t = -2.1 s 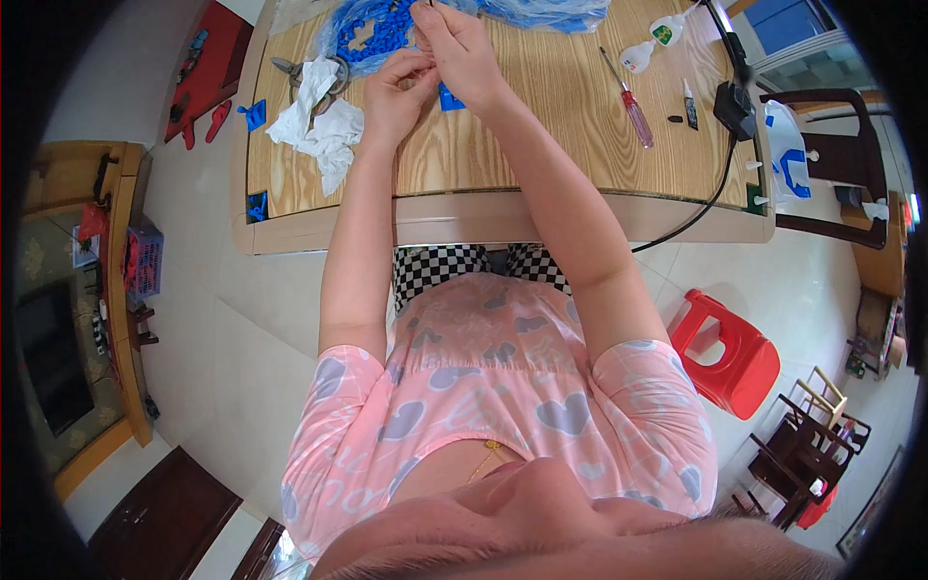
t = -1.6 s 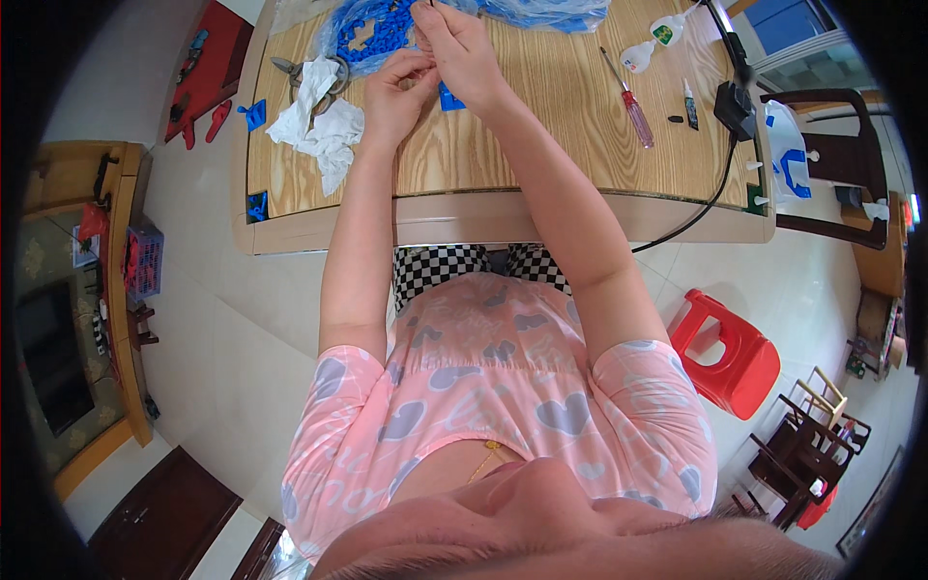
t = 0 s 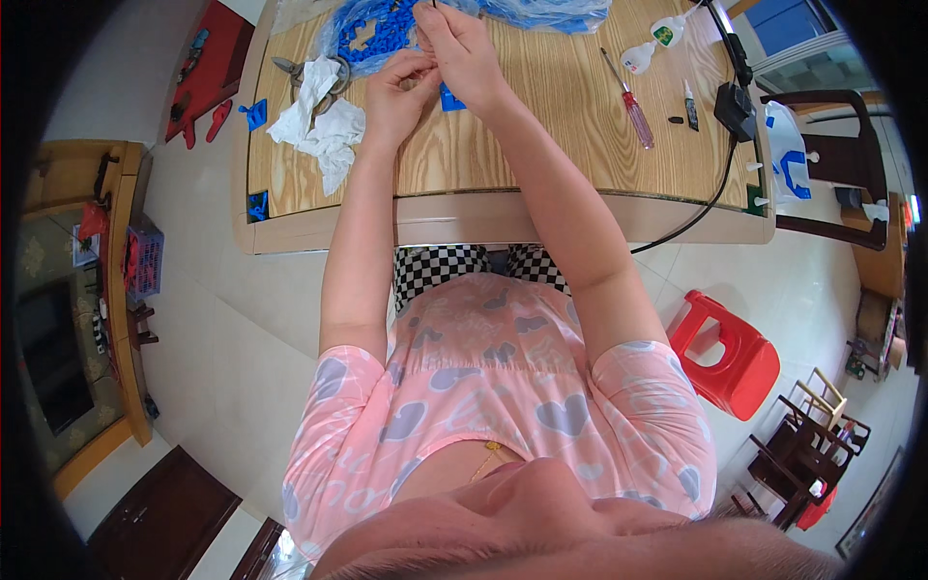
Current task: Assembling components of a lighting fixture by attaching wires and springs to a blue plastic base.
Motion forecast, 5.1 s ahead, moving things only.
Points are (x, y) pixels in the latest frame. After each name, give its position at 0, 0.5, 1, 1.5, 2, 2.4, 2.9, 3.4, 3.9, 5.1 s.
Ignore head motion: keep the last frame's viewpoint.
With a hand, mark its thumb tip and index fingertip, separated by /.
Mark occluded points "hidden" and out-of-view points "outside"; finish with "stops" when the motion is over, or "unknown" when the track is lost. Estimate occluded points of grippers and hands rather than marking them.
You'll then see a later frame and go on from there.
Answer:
coiled wire rod on blue base: (447, 88) (447, 88) (447, 89) (446, 89) (447, 88) (451, 76) (435, 19) (426, 15) (440, 16) (429, 14)

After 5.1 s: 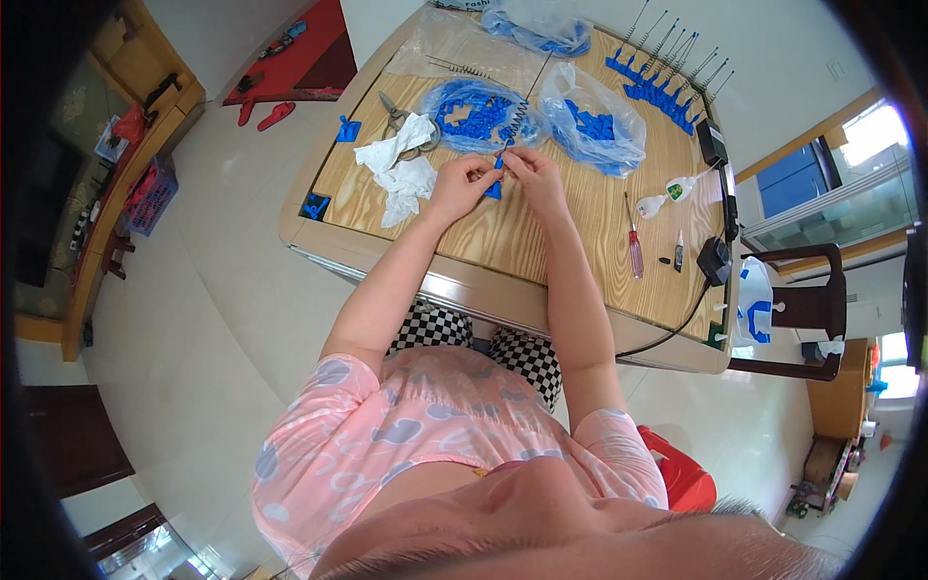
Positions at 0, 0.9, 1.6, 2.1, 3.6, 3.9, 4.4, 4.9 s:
coiled wire rod on blue base: (516, 122) (534, 126) (534, 127) (515, 136) (518, 147) stops
right hand: (506, 156)/(501, 154) (527, 143)/(516, 139) (521, 145)/(519, 141) (508, 155)/(511, 146) (529, 124)/(536, 109) (554, 77)/(551, 65) (553, 77)/(554, 72) (519, 137)/(526, 127)

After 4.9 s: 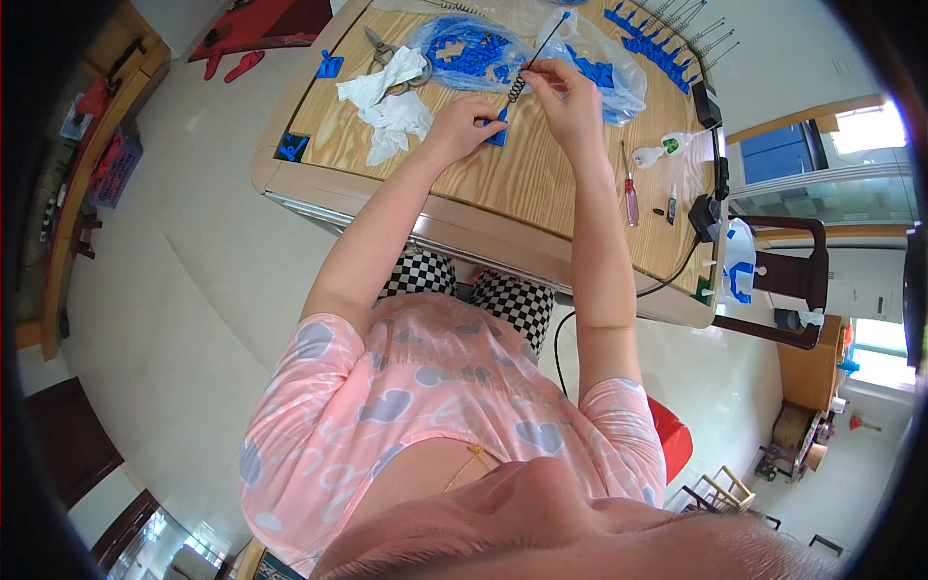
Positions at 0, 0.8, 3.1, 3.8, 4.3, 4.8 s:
coiled wire rod on blue base: (516, 88) (514, 91) (617, 23) (624, 9) stops
right hand: (524, 75)/(530, 65) (519, 80)/(522, 70) (611, 49)/(612, 39) (633, 30)/(639, 27) (518, 58)/(531, 81) (515, 76)/(526, 97)

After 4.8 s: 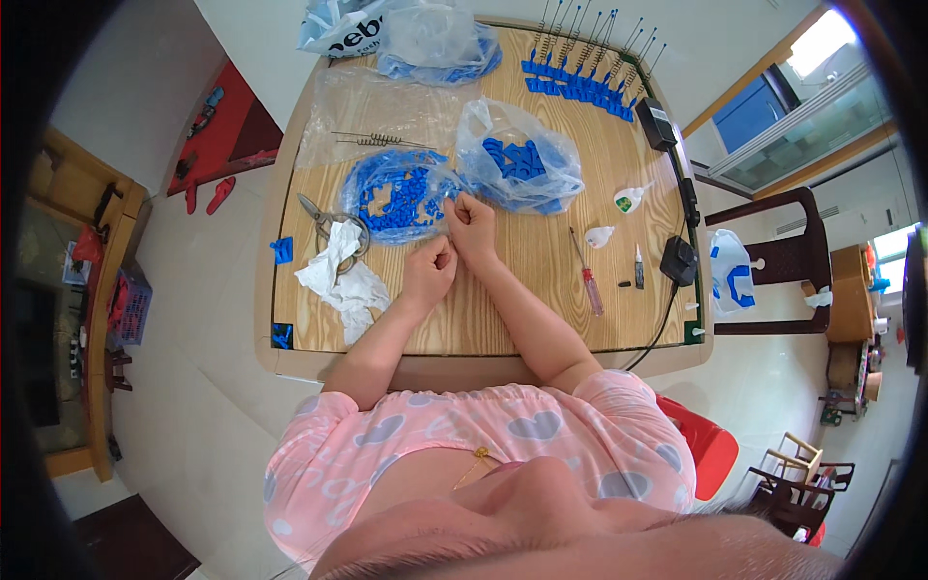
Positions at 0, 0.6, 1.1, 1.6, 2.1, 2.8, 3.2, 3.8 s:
coiled wire rod on blue base: (536, 41) (536, 41) (536, 41) (536, 41) (536, 41) (536, 41) (536, 41) (493, 10)
small white glue bottle: (599, 236) (599, 236) (599, 236) (628, 228) stops
left hand: (453, 249)/(440, 263) (454, 245)/(442, 260) (450, 245)/(434, 266) (449, 242)/(432, 263) (459, 237)/(436, 260) (507, 30)/(504, 21) (538, 16)/(533, 11) outside
right hand: (446, 201)/(464, 219) (453, 186)/(465, 188) (630, 245)/(641, 220) (620, 237)/(631, 224) (554, 225)/(565, 225) (441, 254)/(448, 253) stops

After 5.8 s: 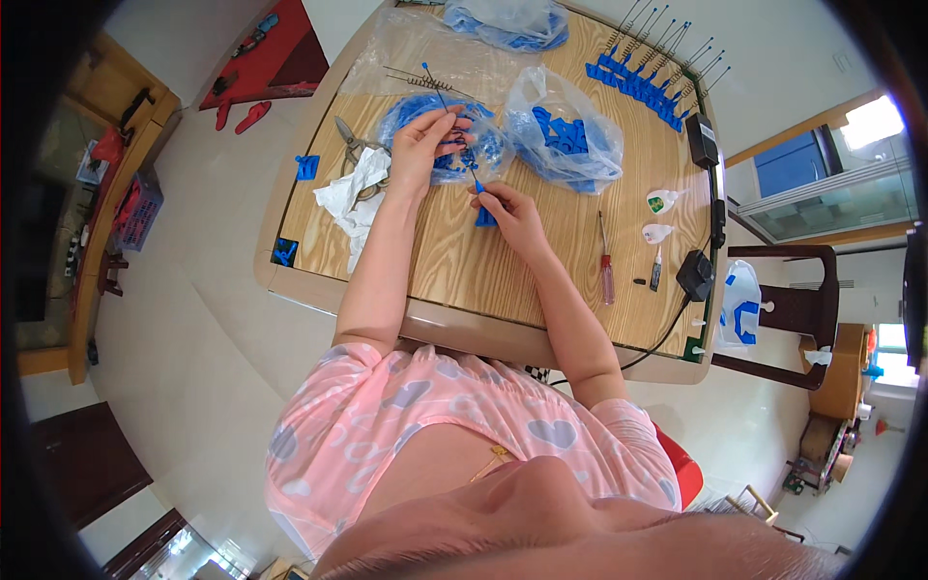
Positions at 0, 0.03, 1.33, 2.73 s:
coiled wire rod on blue base: (461, 144) (460, 144) (451, 166) (482, 133)
left hand: (451, 117)/(461, 114) (449, 116)/(459, 113) (377, 103)/(390, 95) (485, 143)/(493, 138)
right hand: (481, 196)/(474, 190) (481, 196)/(474, 191) (486, 205)/(479, 202) (500, 188)/(491, 186)

